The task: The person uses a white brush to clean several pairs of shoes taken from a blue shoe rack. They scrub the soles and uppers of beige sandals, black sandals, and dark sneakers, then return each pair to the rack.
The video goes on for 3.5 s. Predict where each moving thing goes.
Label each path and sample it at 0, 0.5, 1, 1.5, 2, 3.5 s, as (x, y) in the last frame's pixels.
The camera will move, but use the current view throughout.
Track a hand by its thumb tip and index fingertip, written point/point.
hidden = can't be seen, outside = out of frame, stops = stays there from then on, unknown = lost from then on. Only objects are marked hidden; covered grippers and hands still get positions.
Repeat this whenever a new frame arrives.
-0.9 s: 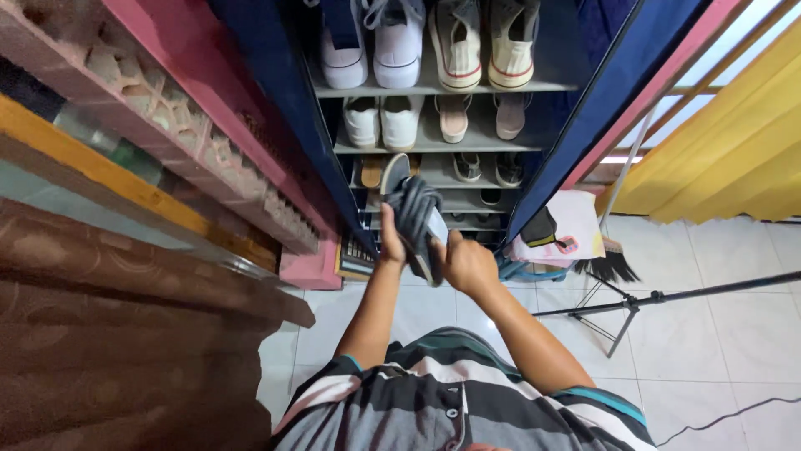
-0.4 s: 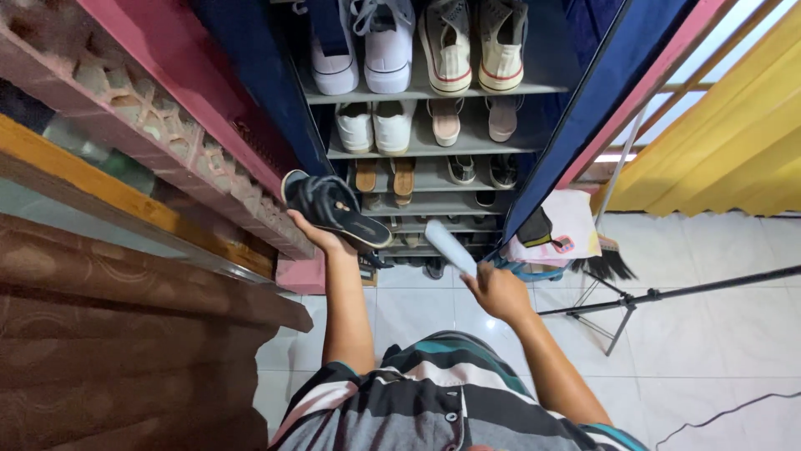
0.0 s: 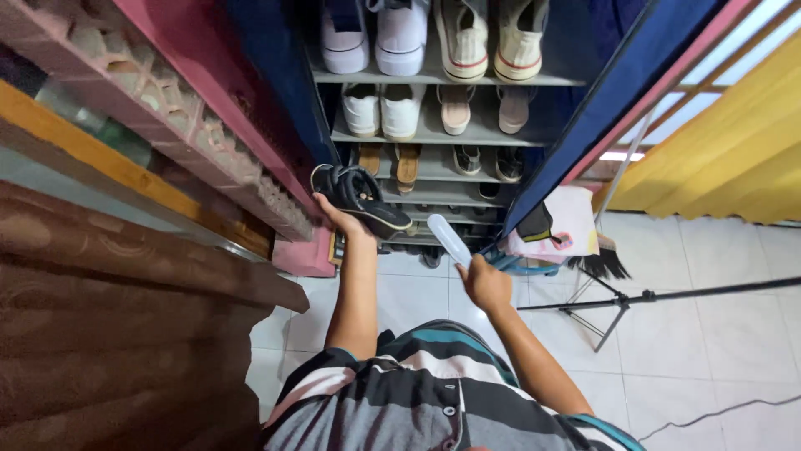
black strappy sandal: (360, 200) (363, 202) (391, 219) (442, 240) (438, 217) hidden
white shoe brush: (449, 241) (454, 236) (462, 240) (467, 247) (470, 226) (453, 218)
left hand: (314, 196)/(335, 175) (315, 196)/(340, 173) (353, 202)/(386, 193) (430, 244)/(443, 258) (440, 239)/(443, 243) (453, 212)/(454, 222)
right hand: (456, 267)/(474, 262) (452, 262)/(467, 264) (450, 265)/(451, 270) (444, 263)/(444, 264) (443, 243)/(446, 246) (447, 242)/(454, 242)

